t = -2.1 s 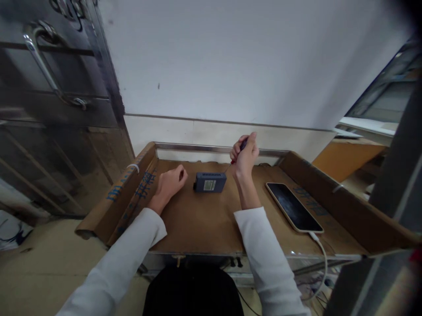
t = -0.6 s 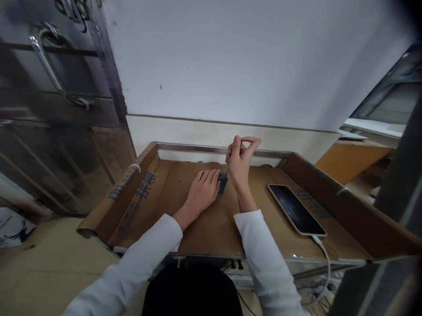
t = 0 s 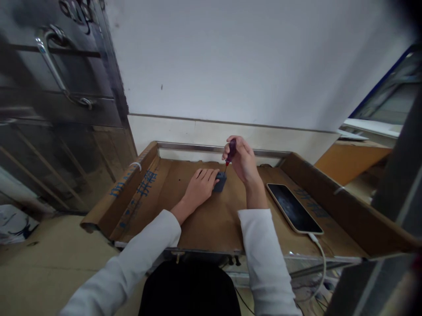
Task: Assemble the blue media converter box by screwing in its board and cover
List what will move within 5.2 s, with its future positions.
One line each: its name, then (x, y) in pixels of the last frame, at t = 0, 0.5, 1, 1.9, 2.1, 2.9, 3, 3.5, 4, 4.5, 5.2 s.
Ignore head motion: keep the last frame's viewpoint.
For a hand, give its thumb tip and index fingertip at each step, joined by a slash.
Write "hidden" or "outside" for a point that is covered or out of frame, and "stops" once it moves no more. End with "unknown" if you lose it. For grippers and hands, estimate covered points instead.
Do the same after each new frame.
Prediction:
right hand: (238, 136)/(229, 141) (239, 136)/(239, 142) (236, 138)/(241, 141) (249, 134)/(237, 142) (242, 136)/(240, 140) (240, 137)/(240, 142) (244, 135)/(239, 143) (241, 136)/(243, 141) (241, 136)/(242, 140) (244, 135)/(236, 141) (257, 134)/(243, 141)

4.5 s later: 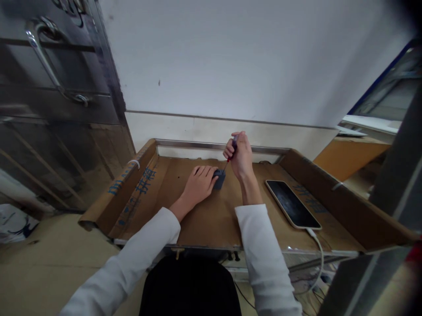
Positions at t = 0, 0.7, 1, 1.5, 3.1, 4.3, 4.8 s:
red and purple screwdriver: (230, 156) (232, 157) (230, 156) (232, 158) hidden (243, 160) (220, 164)
left hand: (217, 177)/(218, 170) (218, 177)/(218, 170) (217, 177)/(218, 170) (217, 177)/(218, 169) (204, 171)/(207, 168) (211, 191)/(209, 175) (213, 194)/(209, 179)
right hand: (243, 131)/(235, 137) (256, 130)/(242, 138) (246, 130)/(238, 140) (244, 131)/(239, 140) unknown

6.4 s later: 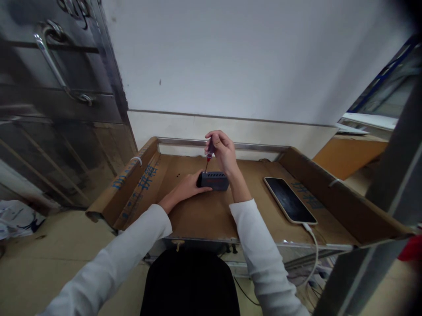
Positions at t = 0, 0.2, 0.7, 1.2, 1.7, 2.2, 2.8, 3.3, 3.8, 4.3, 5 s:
left hand: (213, 189)/(208, 176) (213, 189)/(208, 177) (213, 189)/(208, 177) (213, 189)/(208, 178) (213, 189)/(208, 178) (213, 189)/(209, 177) (212, 188)/(207, 178) (212, 188)/(208, 178) (213, 188)/(208, 178) (212, 188)/(207, 178) (201, 170)/(202, 170)
right hand: (215, 132)/(208, 137) (220, 129)/(216, 133) (222, 128)/(213, 137) (226, 126)/(216, 137) (220, 130)/(211, 138) (221, 129)/(216, 138) (226, 127)/(218, 137) (221, 129)/(220, 137) (220, 129)/(219, 136) (219, 129)/(218, 137) (236, 126)/(221, 135)

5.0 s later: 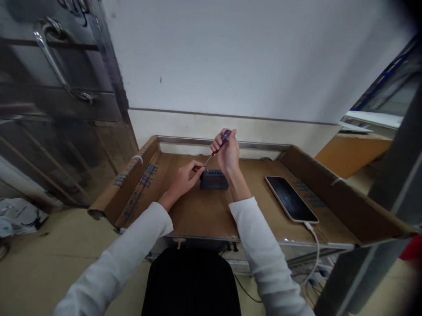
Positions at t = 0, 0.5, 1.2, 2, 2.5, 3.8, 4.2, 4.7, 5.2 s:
blue media converter box: (214, 180) (214, 180) (217, 179) (217, 179) (215, 180) (192, 169) (193, 171) (192, 170) (190, 168)
red and purple screwdriver: (217, 149) (237, 150) (238, 152) (232, 153) (234, 154) (222, 180) (220, 188) (219, 186) (226, 185)
left hand: (202, 169)/(203, 169) (183, 178)/(177, 184) (209, 183)/(207, 169) (209, 180)/(211, 170) (208, 179)/(209, 170) (192, 156)/(192, 159) (193, 158)/(192, 159) (191, 157)/(191, 159) (187, 154)/(188, 159)
right hand: (238, 124)/(223, 133) (263, 125)/(244, 133) (256, 127)/(241, 136) (234, 131)/(236, 134) (239, 129)/(240, 134) (234, 172)/(238, 175) (225, 186)/(224, 195) (224, 191)/(224, 188) (231, 187)/(228, 186)

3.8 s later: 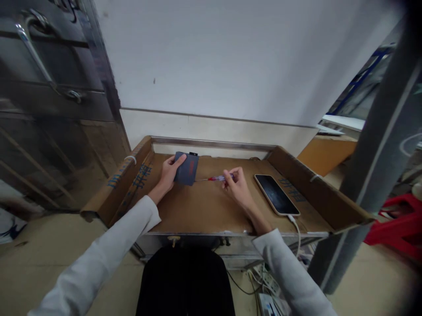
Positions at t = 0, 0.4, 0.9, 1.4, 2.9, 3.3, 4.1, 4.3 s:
red and purple screwdriver: (215, 178) (213, 187) (212, 185) (218, 183) (212, 185) stops
right hand: (226, 170)/(230, 174) (218, 184)/(217, 193) (216, 189)/(216, 187) (223, 185)/(220, 184) (219, 187)/(215, 190) (216, 190)/(214, 187) stops

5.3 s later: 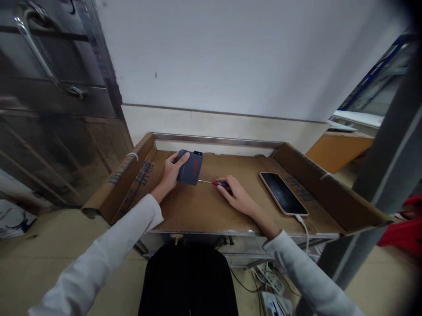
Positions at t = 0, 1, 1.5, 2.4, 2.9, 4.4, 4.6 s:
blue media converter box: (189, 168) (190, 169) (188, 167) (189, 167) (189, 167) (204, 170) (208, 172)
red and purple screwdriver: (216, 183) (216, 183) (216, 183) (216, 184) (216, 184) (228, 172) (227, 174)
left hand: (188, 155)/(188, 155) (190, 156)/(189, 157) (187, 154)/(186, 156) (188, 154)/(187, 155) (188, 153)/(188, 155) (196, 164)/(188, 160) (202, 170)/(195, 164)
right hand: (220, 187)/(216, 184) (220, 188)/(215, 185) (219, 187)/(215, 185) (218, 188)/(215, 186) (219, 187)/(215, 188) (229, 178)/(229, 176) (229, 178)/(228, 177)

